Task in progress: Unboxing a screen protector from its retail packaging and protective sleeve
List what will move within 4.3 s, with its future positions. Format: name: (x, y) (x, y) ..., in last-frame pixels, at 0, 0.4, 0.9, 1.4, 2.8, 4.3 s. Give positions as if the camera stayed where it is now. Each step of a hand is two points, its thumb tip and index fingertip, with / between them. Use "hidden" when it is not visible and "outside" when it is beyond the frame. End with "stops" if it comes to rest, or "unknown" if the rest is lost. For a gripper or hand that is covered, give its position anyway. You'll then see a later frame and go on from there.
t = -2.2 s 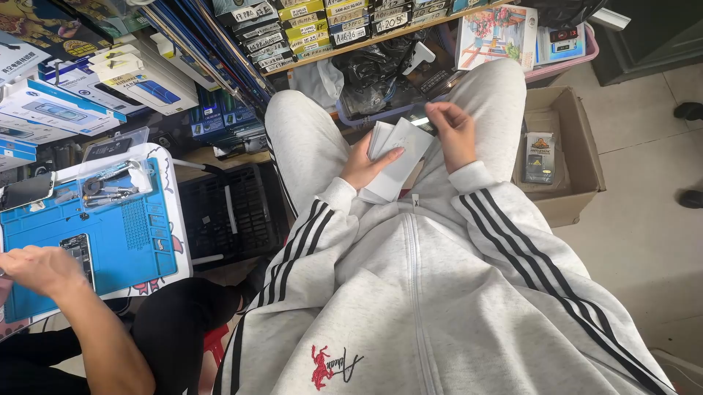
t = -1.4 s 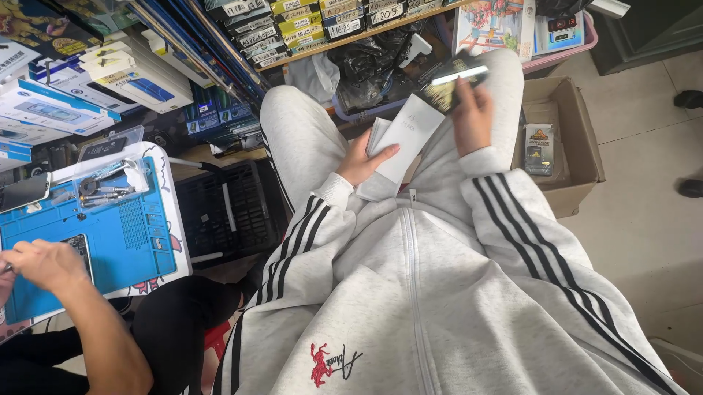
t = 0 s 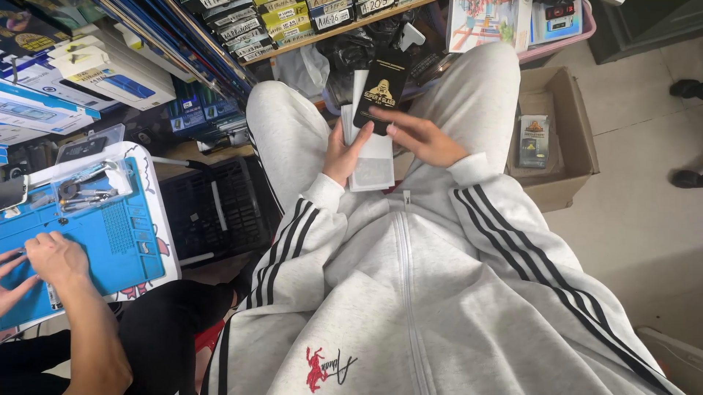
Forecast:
black screen protector with gold gorilla logo: (381, 93) (398, 105) (397, 95) (399, 104) (403, 105) (383, 92)
white paper sleeve with handwriting: (370, 123) (381, 131) (378, 124) (383, 125) (386, 129) (371, 119)
left hand: (374, 125)/(365, 110) (382, 138)/(380, 121) (378, 131)/(374, 112) (380, 133)/(375, 113) (396, 130)/(377, 104) (378, 124)/(365, 106)
right hand: (384, 127)/(369, 110) (414, 100)/(419, 62) (402, 117)/(392, 84) (402, 135)/(388, 106) (415, 93)/(403, 72) (391, 141)/(376, 119)

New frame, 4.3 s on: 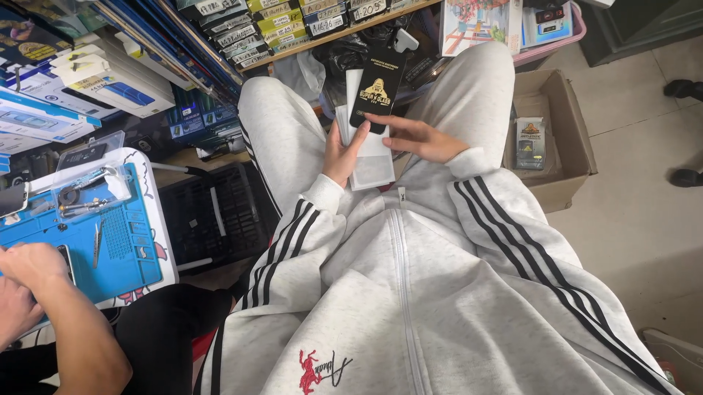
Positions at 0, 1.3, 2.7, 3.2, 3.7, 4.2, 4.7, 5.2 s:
black screen protector with gold gorilla logo: (377, 93) (368, 86) (393, 96) (398, 107) (382, 94) (392, 103) (379, 92) (364, 84)
white paper sleeve with handwriting: (366, 121) (359, 120) (374, 122) (379, 127) (369, 122) (377, 126) (366, 120) (354, 116)
left hand: (372, 126)/(359, 108) (363, 121)/(346, 104) (380, 131)/(367, 107) (384, 137)/(376, 113) (370, 129)/(365, 115) (377, 134)/(373, 117) (367, 127)/(362, 115) (361, 118)/(342, 104)
right hand: (385, 142)/(371, 120) (386, 141)/(373, 125) (385, 141)/(369, 122) (410, 92)/(411, 60) (385, 143)/(369, 111) (408, 98)/(405, 66) (386, 133)/(383, 85) (381, 147)/(367, 124)

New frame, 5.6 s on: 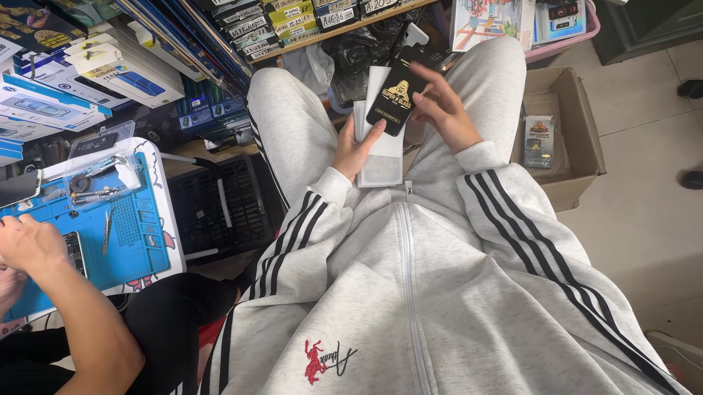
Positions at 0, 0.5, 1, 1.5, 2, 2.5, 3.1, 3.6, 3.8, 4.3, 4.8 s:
black screen protector with gold gorilla logo: (400, 94) (400, 93) (407, 98) (405, 101) (391, 87) (404, 94) (428, 83) (411, 101) (396, 117) (448, 68) (430, 82)
white paper sleeve with handwriting: (382, 118) (381, 118) (388, 121) (389, 124) (376, 116) (386, 120) (402, 107) (390, 126) (388, 144) (391, 147) (389, 154)
left hand: (388, 124)/(376, 104) (388, 126)/(375, 104) (392, 129)/(381, 106) (389, 132)/(385, 115) (377, 122)/(371, 109) (386, 128)/(382, 115) (381, 118)/(376, 109) (366, 110)/(364, 95) (374, 117)/(380, 114) (384, 126)/(388, 129) (381, 124)/(387, 126)
right hand: (414, 95)/(413, 65) (390, 136)/(385, 91) (405, 109)/(388, 105) (416, 96)/(427, 51) (397, 129)/(379, 113) (425, 90)/(448, 44) (431, 79)/(432, 77) (412, 99)/(411, 98) (396, 119)/(398, 119) (456, 75)/(456, 71) (429, 94)/(428, 81)

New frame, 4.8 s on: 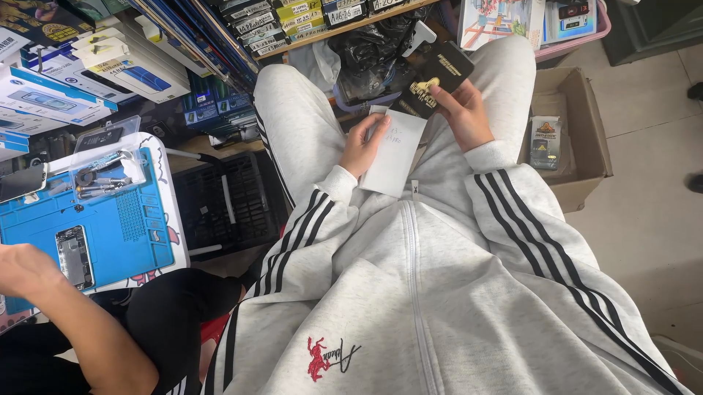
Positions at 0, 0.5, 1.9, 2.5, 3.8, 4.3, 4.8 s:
black screen protector with gold gorilla logo: (436, 80) (416, 97) hidden hidden hidden hidden hidden
white paper sleeve with handwriting: (393, 153) (391, 153) (405, 104) (615, 82) (530, 139) stops
plain white paper sleeve: hidden hidden hidden hidden hidden (384, 144) (395, 129)
left hand: (386, 122)/(392, 124) (387, 120)/(391, 123) (390, 123)/(392, 127) (384, 118)/(397, 125) (387, 128)/(391, 115) (387, 120)/(378, 99) (397, 127)/(393, 121)
right hand: (435, 92)/(435, 79) (416, 101)/(419, 81) (427, 96)/(431, 83) (616, 99)/(618, 93) (562, 51)/(559, 51) (398, 114)/(399, 102) (410, 92)/(414, 85)

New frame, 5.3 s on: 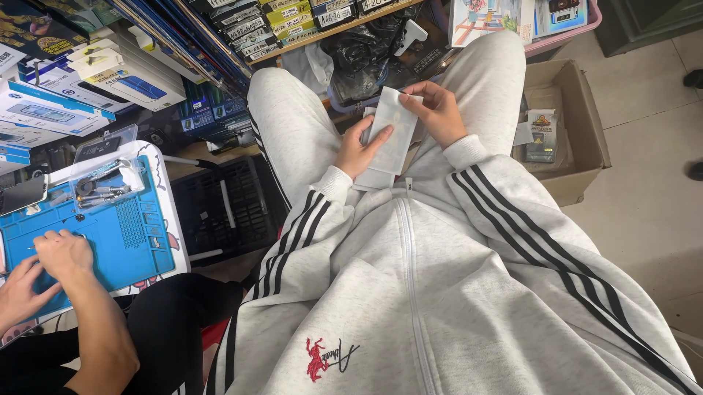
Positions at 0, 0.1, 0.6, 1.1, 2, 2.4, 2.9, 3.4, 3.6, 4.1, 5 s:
black screen protector with gold warrior design: hidden (405, 98) hidden hidden (442, 70) (417, 94) (399, 90) (388, 86) (393, 87) (394, 87) (402, 89)
plain white paper sleeve: (391, 131) (391, 132) (393, 132) (394, 132) (386, 129) (385, 128) (384, 125) (374, 120) (379, 121) (377, 121) (382, 124)
left hand: (394, 129)/(388, 128) (394, 128)/(388, 129) (393, 131)/(387, 130) (395, 132)/(389, 132) (378, 124)/(381, 121) (373, 119)/(383, 119) (374, 120)/(379, 116) (362, 111)/(367, 106) (368, 113)/(371, 106) (365, 114)/(370, 107) (372, 119)/(375, 112)
right hand: (400, 99)/(402, 94) (398, 102)/(401, 95) (404, 94)/(403, 95) (403, 98)/(405, 96) (467, 61)/(457, 61) (434, 74)/(428, 74) (412, 88)/(423, 49) (388, 133)/(375, 114) (395, 107)/(389, 74) (389, 136)/(376, 116) (391, 137)/(374, 110)

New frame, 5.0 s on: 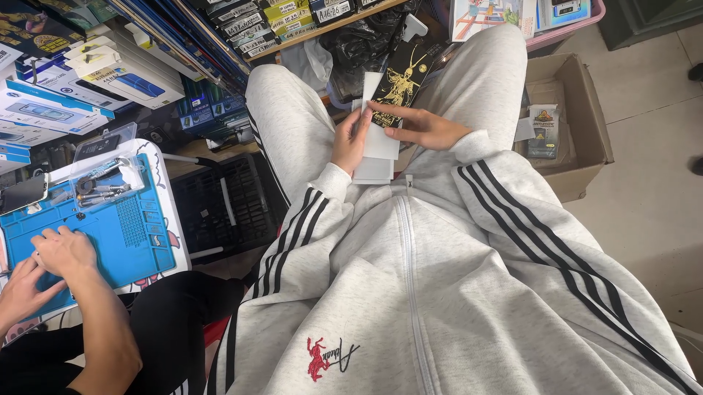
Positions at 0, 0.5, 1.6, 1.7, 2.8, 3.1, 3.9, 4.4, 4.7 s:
black screen protector with gold warrior design: (400, 84) (402, 91) (386, 77) (386, 78) (390, 80) (394, 82) (433, 61) (412, 75) (399, 85)
plain white paper sleeve: (380, 121) (382, 122) (374, 116) (373, 116) (375, 117) (378, 118) (387, 144) stops
stack of white sleeved screen protectors: (372, 157) (373, 158) (371, 153) (370, 153) (371, 154) (371, 155) (368, 136) stops
left hand: (370, 115)/(373, 108) (373, 116)/(380, 115) (361, 108)/(364, 102) (362, 108)/(364, 101) (363, 110)/(370, 110) (366, 112)/(372, 108) (383, 122)/(382, 113) (378, 119)/(382, 112) (378, 119)/(383, 114)
right hand: (390, 134)/(372, 106) (402, 94)/(414, 44) (389, 123)/(375, 106) (388, 134)/(374, 114) (399, 102)/(389, 88) (416, 81)/(437, 40) (439, 63)/(438, 58) (412, 81)/(411, 75) (401, 100)/(405, 64)

